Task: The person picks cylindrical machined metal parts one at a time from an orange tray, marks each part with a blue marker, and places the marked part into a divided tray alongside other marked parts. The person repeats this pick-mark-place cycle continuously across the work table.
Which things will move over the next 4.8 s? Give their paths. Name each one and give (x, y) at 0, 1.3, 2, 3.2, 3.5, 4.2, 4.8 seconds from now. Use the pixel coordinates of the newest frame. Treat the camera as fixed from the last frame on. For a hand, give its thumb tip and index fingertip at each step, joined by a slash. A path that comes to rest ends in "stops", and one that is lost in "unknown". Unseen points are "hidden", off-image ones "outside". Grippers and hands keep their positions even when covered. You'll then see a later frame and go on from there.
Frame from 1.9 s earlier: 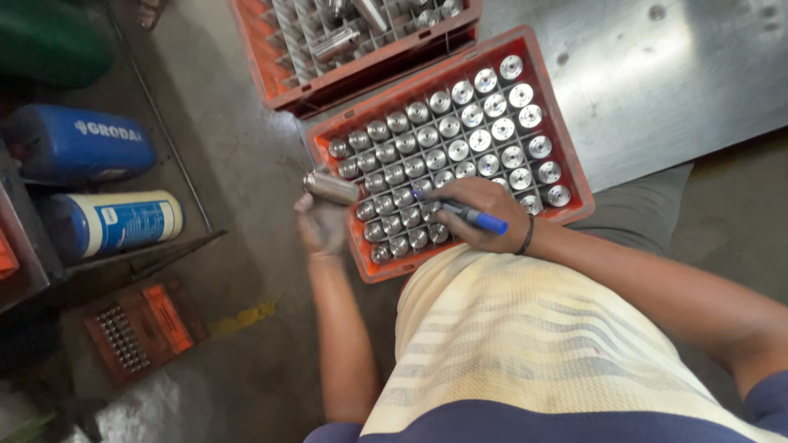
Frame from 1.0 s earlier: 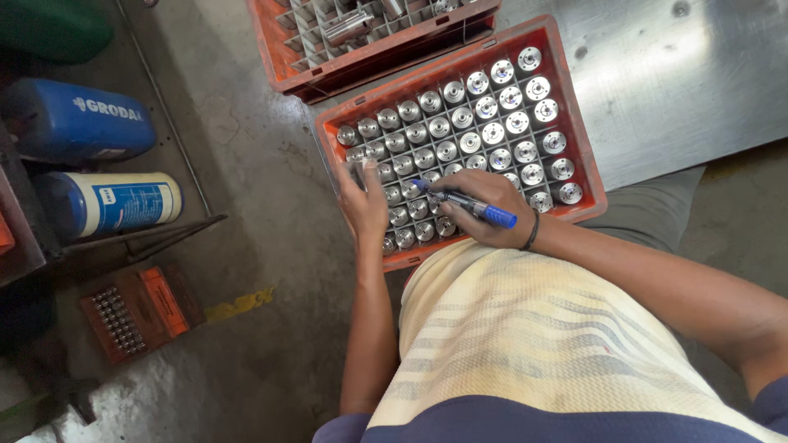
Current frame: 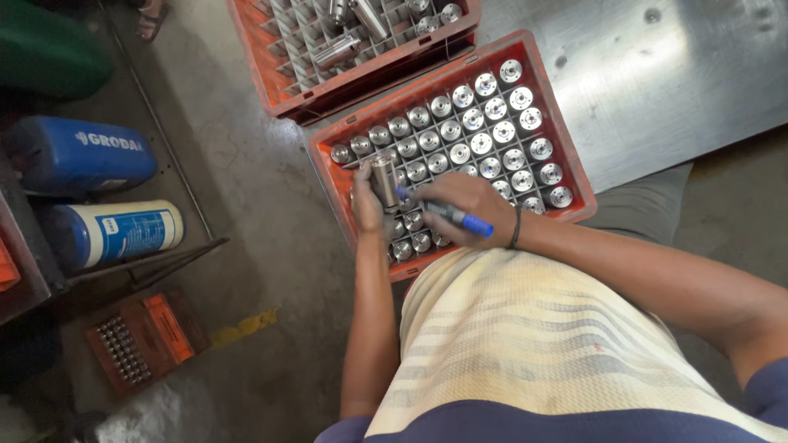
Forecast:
blue marker: (448, 213) (465, 206) (455, 229) (486, 201) (493, 216) (477, 269) (487, 253)
machined steel cylinder: (385, 181) (352, 172) stops
machined steel cylinder: (341, 154) (341, 154) (397, 176) (342, 151) stops
machined steel cylinder: (384, 256) (384, 256) (384, 256) (384, 256) (384, 250) (420, 224) (386, 234)
left hand: (362, 158)/(377, 152) (353, 161)/(328, 145) (374, 156)/(393, 153) (373, 235)/(369, 224) (391, 248)/(377, 237) (392, 194)/(404, 180) (396, 218)/(387, 211)
right hand: (429, 221)/(416, 202) (444, 212)/(434, 193) (437, 228)/(426, 211) (462, 205)/(452, 187) (468, 221)/(459, 202) (461, 267)/(447, 247) (469, 261)/(454, 244)

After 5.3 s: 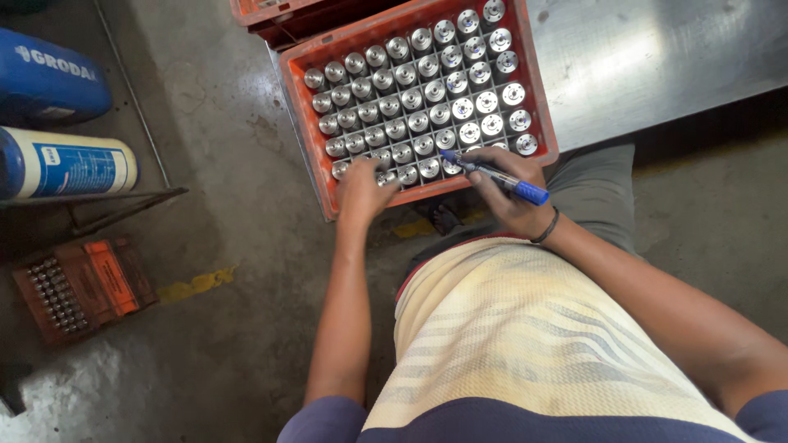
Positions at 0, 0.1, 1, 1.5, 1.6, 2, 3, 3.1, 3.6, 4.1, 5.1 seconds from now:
blue marker: (496, 176) (501, 178) (473, 219) (494, 195) (500, 192) (499, 182) (477, 185) (471, 193) (493, 169) (531, 154) (499, 181)
machined steel cylinder: (408, 175) (408, 175) (424, 181) (398, 173) (409, 171) hidden hidden hidden hidden hidden hidden
machined steel cylinder: (452, 164) (452, 164) (452, 164) (452, 164) (452, 164) (452, 164) (452, 164) (452, 164) (452, 164) (452, 164) (448, 146)
left hand: (397, 183)/(374, 167) (415, 182)/(389, 172) (415, 148)/(421, 147) (409, 179)/(393, 160) (414, 180)/(403, 160) (406, 172)/(394, 154) (408, 127)/(427, 136) (417, 130)/(425, 133) (423, 170)/(412, 154) (420, 175)/(411, 156) (426, 123)/(443, 124)
right hand: (471, 176)/(464, 160) (476, 175)/(472, 160) (457, 217)/(447, 197) (471, 194)/(465, 174) (477, 190)/(473, 170) (478, 181)/(474, 164) (456, 195)/(450, 179) (459, 191)/(452, 175) (474, 167)/(466, 151) (510, 150)/(507, 135) (474, 187)/(470, 168)

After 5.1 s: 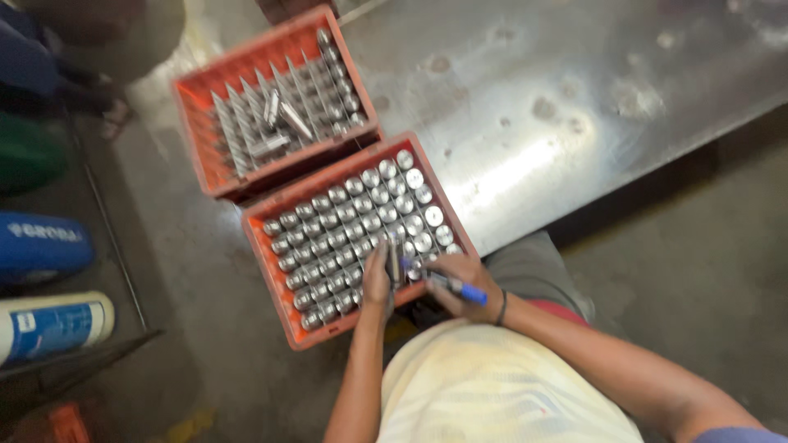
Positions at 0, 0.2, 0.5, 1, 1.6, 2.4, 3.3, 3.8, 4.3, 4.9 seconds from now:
blue marker: (448, 282) (451, 291) (450, 291) (471, 271) (460, 285) (481, 280) (477, 287) (489, 277) (497, 271) (494, 264)
machined steel cylinder: (415, 271) (415, 271) (415, 271) (409, 262) (403, 253) (409, 276) hidden hidden hidden hidden
left hand: (381, 238)/(396, 236) (375, 239)/(396, 240) (387, 248)/(393, 241) (407, 268)/(390, 261) (384, 231)/(408, 232) (409, 265)/(389, 245) (405, 234)/(419, 237) (417, 252)/(405, 244) (418, 243)/(398, 238) (428, 244)/(430, 225)
right hand: (428, 291)/(421, 275) (430, 297)/(421, 282) (432, 292)/(423, 277) (452, 268)/(446, 254) (441, 290)/(432, 275) (461, 276)/(455, 260) (453, 293)/(445, 277) (466, 274)/(460, 259) (477, 263)/(473, 252) (474, 258)/(470, 247)

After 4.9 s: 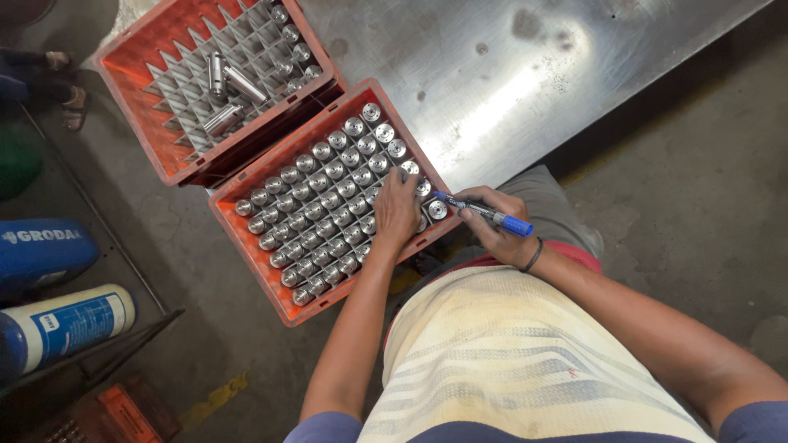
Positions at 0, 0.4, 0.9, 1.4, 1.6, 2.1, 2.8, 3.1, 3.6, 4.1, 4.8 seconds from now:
blue marker: (485, 213) (484, 212) (467, 244) (466, 249) (467, 249) (485, 223) (503, 208) (500, 208) (461, 249) (469, 242) (497, 222)
machined steel cylinder: (424, 188) (427, 191) (395, 190) (415, 209) (417, 205) (420, 203) (424, 191) stops
machined steel cylinder: (420, 221) (420, 221) (420, 221) (420, 221) (420, 221) (420, 221) (420, 221) (417, 220) (410, 205) (409, 207) hidden
machined steel cylinder: (437, 209) (437, 209) (437, 209) (437, 209) (437, 209) (437, 209) (437, 209) (437, 209) (437, 209) (437, 209) (416, 210)
left hand: (419, 197)/(418, 177) (421, 197)/(423, 179) (380, 173)/(395, 168) (406, 183)/(411, 183) (407, 180)/(416, 184) (411, 208)/(404, 203) (446, 215)/(422, 213) (434, 217)/(414, 212) (393, 185)/(417, 190) (414, 201)/(414, 201) (419, 212)/(405, 205)
right hand: (463, 209)/(458, 198) (461, 208)/(457, 197) (452, 239)/(444, 222) (449, 247)/(441, 230) (450, 245)/(442, 231) (464, 220)/(458, 204) (481, 205)/(475, 192) (479, 204)/(474, 191) (446, 244)/(437, 227) (451, 242)/(444, 226) (472, 216)/(466, 202)

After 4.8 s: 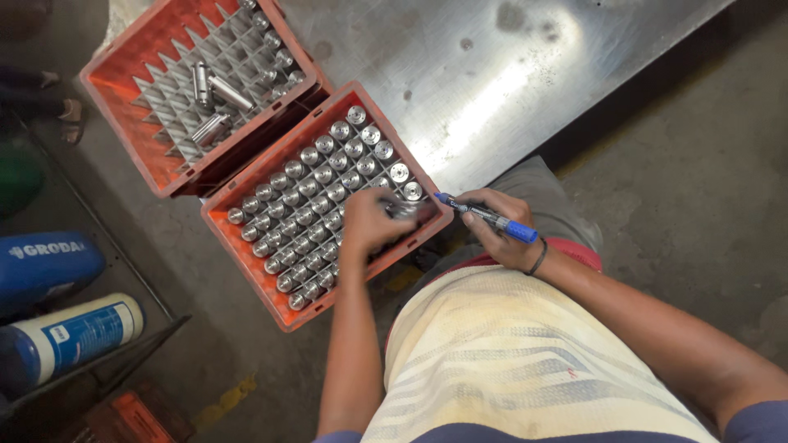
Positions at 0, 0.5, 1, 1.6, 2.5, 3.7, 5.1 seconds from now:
blue marker: (489, 218) (458, 246) (471, 229) (469, 225) (446, 251) stops
machined steel cylinder: (406, 210) (401, 210) (408, 206) (425, 208) stops
machined steel cylinder: (382, 185) (382, 185) (382, 185) (382, 185) (382, 185) hidden (393, 200)
left hand: (413, 211)/(400, 204) (379, 188)/(405, 188) (400, 191)/(407, 192) (397, 234)/(377, 230) (385, 199)/(390, 198) (366, 189)/(390, 190) (378, 180)/(402, 180)
right hand: (464, 213)/(458, 200) (438, 248)/(428, 234) (448, 231)/(441, 215) (448, 226)/(441, 212) (433, 250)/(421, 235) (424, 251)/(411, 233) (429, 239)/(419, 222)

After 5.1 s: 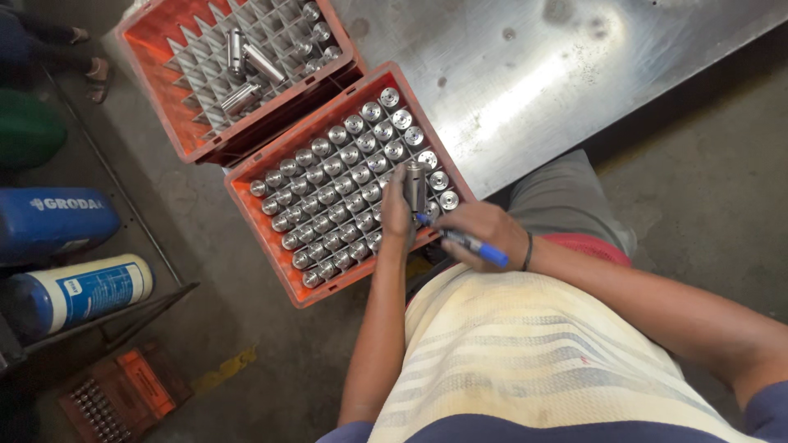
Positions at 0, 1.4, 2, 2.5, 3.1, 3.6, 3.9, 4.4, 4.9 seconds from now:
blue marker: (464, 241) (473, 228) (477, 234) (489, 215) (472, 202) (472, 220) (482, 208) (479, 212) (468, 218)
machined steel cylinder: (426, 160) (410, 185) (425, 188) (428, 164) stops
machined steel cylinder: (414, 135) (414, 135) (414, 135) (414, 135) (418, 171) (417, 178) (403, 150) (414, 141) (414, 141)
machined steel cylinder: (394, 149) (394, 149) (394, 149) (394, 149) (394, 149) (394, 149) (387, 151) (375, 154) (418, 182)
left hand: (399, 167)/(424, 169) (388, 164)/(417, 161) (422, 170)/(425, 164) (422, 151)/(399, 142) (401, 152)/(420, 146) (408, 159)/(417, 157) (416, 167)/(389, 144) (377, 153)/(374, 142) (406, 162)/(414, 153)
right hand: (448, 232)/(440, 213) (457, 229)/(447, 211) (461, 228)/(454, 213) (469, 214)/(463, 199) (451, 211)/(444, 191) (453, 217)/(447, 200) (461, 205)/(454, 188) (456, 212)/(449, 194) (450, 221)/(442, 205)

